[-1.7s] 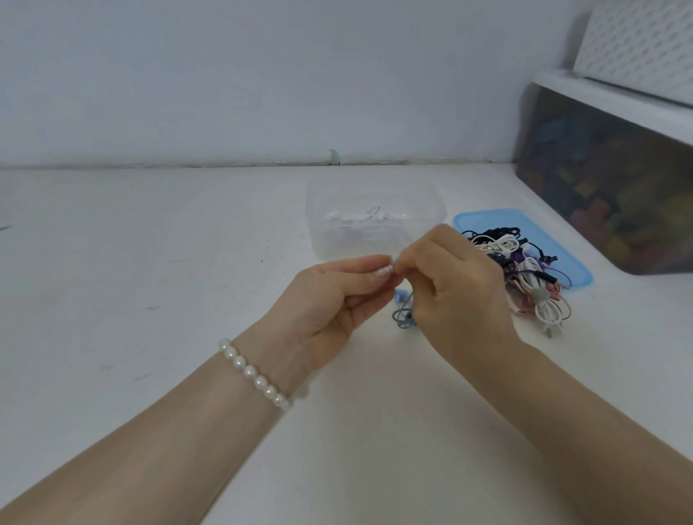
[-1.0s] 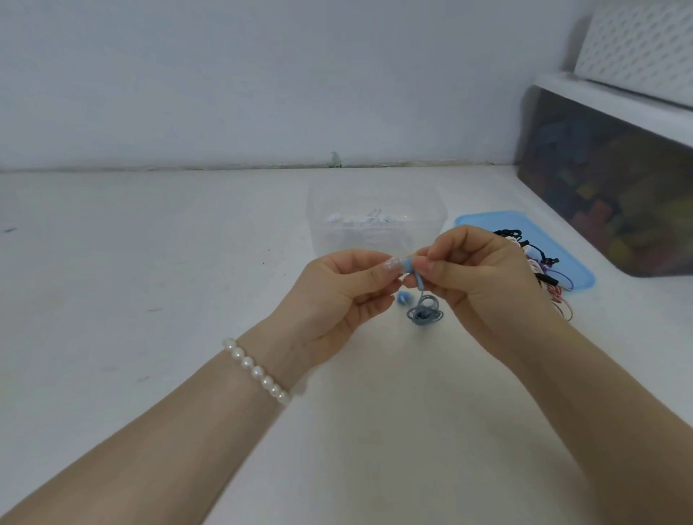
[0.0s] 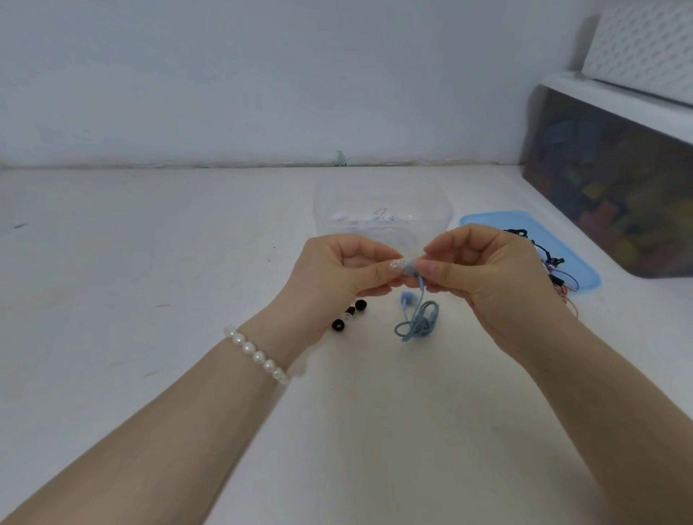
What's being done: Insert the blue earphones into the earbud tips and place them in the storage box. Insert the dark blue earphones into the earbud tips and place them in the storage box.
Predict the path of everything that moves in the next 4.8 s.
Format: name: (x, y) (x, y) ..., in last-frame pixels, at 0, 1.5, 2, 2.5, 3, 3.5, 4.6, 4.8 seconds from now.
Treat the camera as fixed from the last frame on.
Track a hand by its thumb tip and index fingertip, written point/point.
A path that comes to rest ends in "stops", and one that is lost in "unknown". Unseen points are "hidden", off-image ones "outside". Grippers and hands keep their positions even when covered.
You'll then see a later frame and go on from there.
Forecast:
light blue earphones: (419, 317) (400, 134) (398, 206) stops
dark blue earphones: hidden (469, 273) (469, 273) (475, 271) (503, 192) (439, 191) (458, 353) (462, 344)
left hand: (405, 266)/(400, 264) (358, 259)/(362, 263) (356, 266)/(362, 272) (371, 280)/(374, 283) (368, 264)/(371, 265) (412, 277)/(431, 257) (408, 297)/(418, 286) (388, 279)/(399, 265)
right hand: (409, 275)/(422, 255) (402, 153)/(405, 151) (415, 172)/(431, 179) (487, 272)/(484, 246) (495, 197)/(495, 197) (430, 206)/(430, 196) (413, 286)/(409, 293) (422, 255)/(415, 270)

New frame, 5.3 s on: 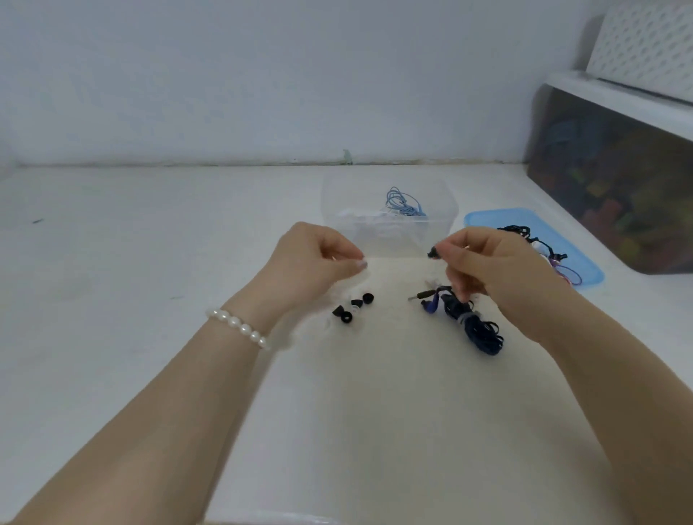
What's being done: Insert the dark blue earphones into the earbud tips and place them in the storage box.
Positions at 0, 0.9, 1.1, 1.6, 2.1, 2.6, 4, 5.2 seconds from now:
dark blue earphones: (470, 319) (476, 331) (474, 329) (467, 318) (465, 322) (460, 326) (443, 313) (466, 313)
black earbud tip: (356, 303) hidden hidden (410, 269) (409, 267) (410, 267) (411, 258) (423, 251)
left hand: (364, 260)/(362, 258) (370, 258)/(364, 261) (393, 264)/(392, 254) (407, 267)/(416, 263) (404, 267)/(412, 259) (405, 267)/(413, 259) (410, 272)/(412, 257) (414, 255)/(420, 249)
right hand: (435, 246)/(435, 262) (425, 256)/(425, 270) (425, 253)/(422, 256) (421, 251)/(418, 258) (417, 255)/(415, 259) (415, 255)/(413, 263) (414, 252)/(409, 257) (428, 244)/(425, 261)

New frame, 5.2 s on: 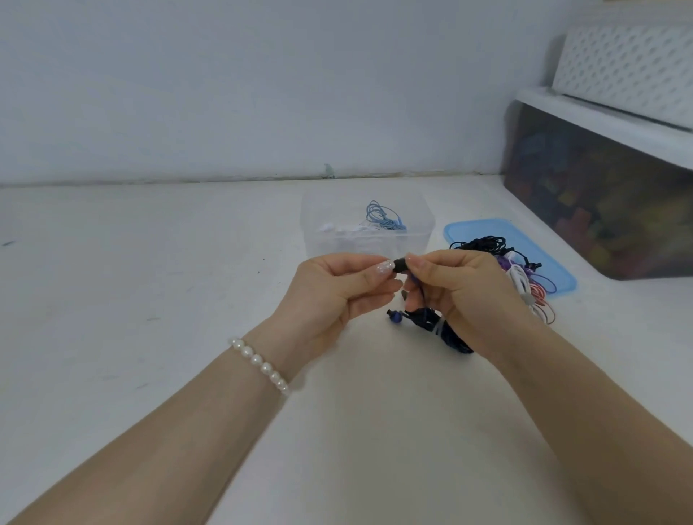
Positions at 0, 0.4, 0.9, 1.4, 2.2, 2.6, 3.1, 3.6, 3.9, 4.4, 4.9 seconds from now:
dark blue earphones: (440, 327) (430, 338) (427, 338) (425, 326) (394, 343) (384, 344) (383, 345) (417, 330) stops
black earbud tip: (398, 265) (399, 269) (401, 270) (411, 273) (406, 299) (403, 313) hidden hidden hidden hidden hidden
black earbud tip: hidden hidden hidden hidden (338, 320) (338, 320) (338, 320) (353, 308) (362, 300) (380, 286) (384, 275)
left hand: (390, 270)/(397, 264) (399, 273)/(394, 272) (396, 270)/(396, 273) (408, 350)/(392, 337) (377, 305)/(354, 293) (359, 273)/(363, 267) (359, 268)/(373, 267) (349, 322)/(342, 320) (352, 299)/(347, 305) (383, 298)/(385, 271) (384, 283)/(395, 267)
right hand: (404, 259)/(401, 276) (401, 266)/(399, 284) (400, 263)/(398, 280) (413, 262)/(410, 273) (365, 309)/(342, 282) (383, 271)/(384, 269) (374, 273)/(364, 276) (435, 231)/(421, 231) (432, 235)/(415, 245) (395, 279)/(386, 264) (400, 270)/(394, 260)

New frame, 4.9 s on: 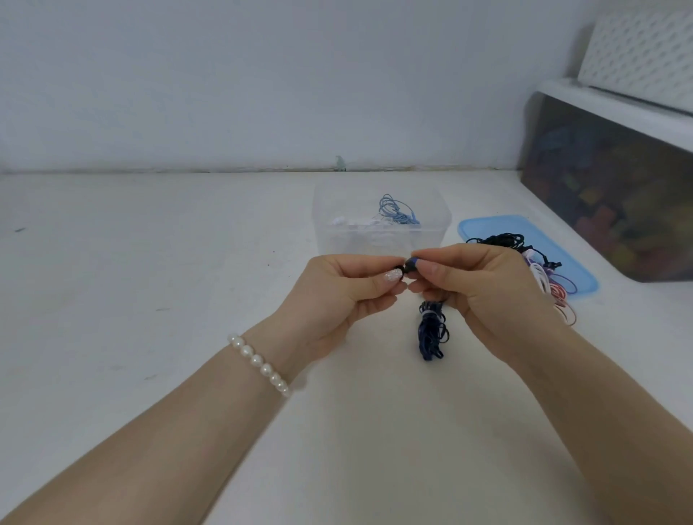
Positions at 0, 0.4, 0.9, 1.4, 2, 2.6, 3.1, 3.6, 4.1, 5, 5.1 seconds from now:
dark blue earphones: (432, 324) (423, 322) (419, 321) (419, 323) (417, 326) (418, 324) (427, 322) (438, 340) (440, 342) (418, 295) (420, 255)
black earbud tip: (400, 271) (400, 268) (401, 272) (402, 274) (402, 267) (410, 258) (415, 253) (418, 259) (417, 272) (388, 263) (377, 245)
left hand: (399, 279)/(411, 263) (396, 277)/(402, 267) (394, 278)/(402, 267) (397, 278)/(403, 269) (401, 274)/(406, 264) (400, 268)/(409, 255) (401, 259)/(395, 240) (414, 270)/(415, 244) (415, 277)/(417, 266) (379, 257)/(385, 250) (367, 241)/(376, 230)
right hand: (416, 267)/(410, 256) (411, 263)/(406, 254) (411, 264)/(407, 255) (408, 267)/(404, 262) (404, 261)/(400, 255) (417, 254)/(407, 245) (420, 252)/(413, 246) (418, 265)/(408, 263) (416, 273)/(409, 272) (410, 308)/(408, 286) (410, 271)/(416, 246)

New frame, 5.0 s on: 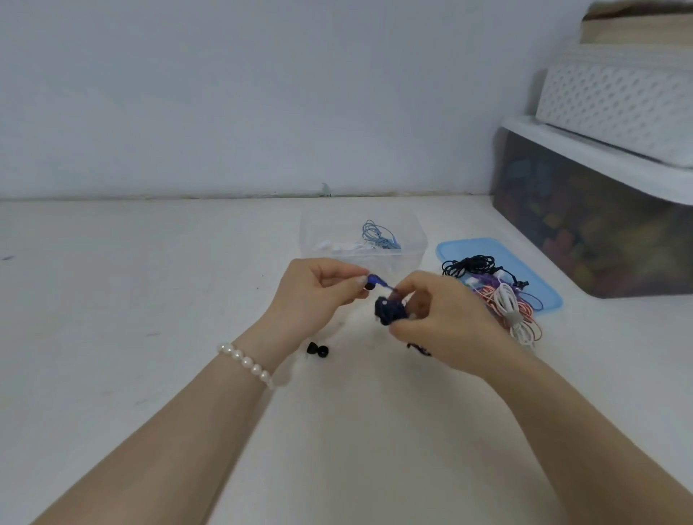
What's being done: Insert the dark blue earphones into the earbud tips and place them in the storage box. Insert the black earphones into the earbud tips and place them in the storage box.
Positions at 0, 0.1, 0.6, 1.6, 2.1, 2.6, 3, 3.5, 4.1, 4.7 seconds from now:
dark blue earphones: (397, 315) (398, 278) (348, 211) (320, 242) stops
black earphones: (471, 266) (471, 266) (471, 266) (471, 266) (466, 267) (471, 186) (404, 259) (422, 330) (428, 326) (425, 341)
black earbud tip: (369, 286) (359, 270) (313, 217) hidden hidden hidden hidden hidden hidden hidden
black earbud tip: (312, 349) (312, 349) (312, 349) (312, 349) (312, 349) (312, 349) (312, 349) (312, 349) (312, 349) (326, 349)
left hand: (362, 280)/(368, 274) (350, 265)/(358, 255) (324, 260)/(335, 255) (369, 295)/(373, 293) (371, 295)/(375, 295) (363, 268)/(370, 260) (383, 278)/(403, 278) (392, 303)/(404, 312) (360, 277)/(373, 292) (328, 357)/(336, 345)
right hand: (391, 327)/(388, 306) (390, 293)/(395, 270) (332, 192)/(349, 190) (478, 270)/(498, 268) (477, 269)/(463, 241) (468, 185)/(473, 173) (400, 263)/(427, 243) (385, 325)/(391, 289) (409, 275)/(405, 273) (392, 315)/(399, 308)

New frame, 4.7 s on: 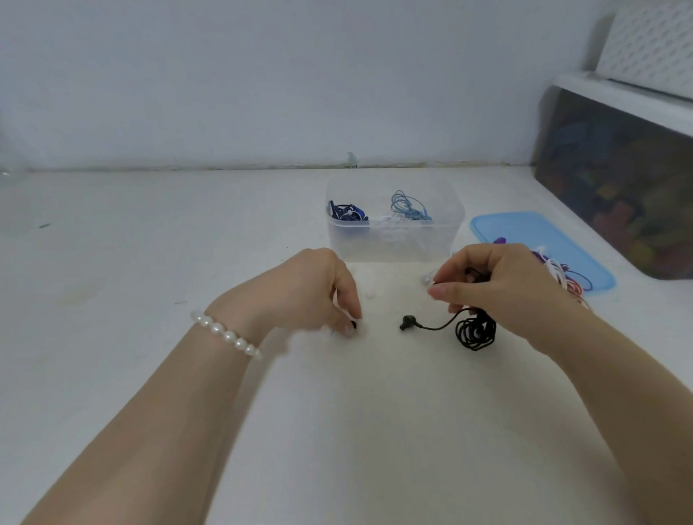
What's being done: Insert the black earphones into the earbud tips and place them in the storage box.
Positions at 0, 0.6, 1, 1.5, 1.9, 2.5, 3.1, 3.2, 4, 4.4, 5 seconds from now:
black earphones: (476, 316) (478, 319) (480, 307) (467, 306) (463, 306) (458, 305) (445, 303) (446, 305) (460, 310) (467, 293) (463, 308)
black earbud tip: (353, 324) (353, 305) (359, 245) (417, 271) (423, 272) (421, 272) (421, 267) (422, 264) (436, 260) (458, 234) hidden
left hand: (355, 332)/(364, 320) (350, 307)/(363, 298) (360, 259)/(361, 243) (411, 279)/(425, 267) (419, 276)/(425, 272) (416, 274)/(432, 270) (418, 274)/(435, 267) (418, 271)/(437, 262) (430, 270)/(431, 269) (436, 269)/(432, 276) (406, 304)/(406, 276)
right hand: (425, 291)/(433, 284) (427, 284)/(433, 282) (435, 280)/(441, 270) (450, 266)/(430, 258) (442, 261)/(431, 261) (423, 262)/(424, 262) (425, 257)/(422, 262) (428, 256)/(425, 260) (442, 246)/(428, 262) (464, 223)/(451, 236) (439, 272)/(440, 271)

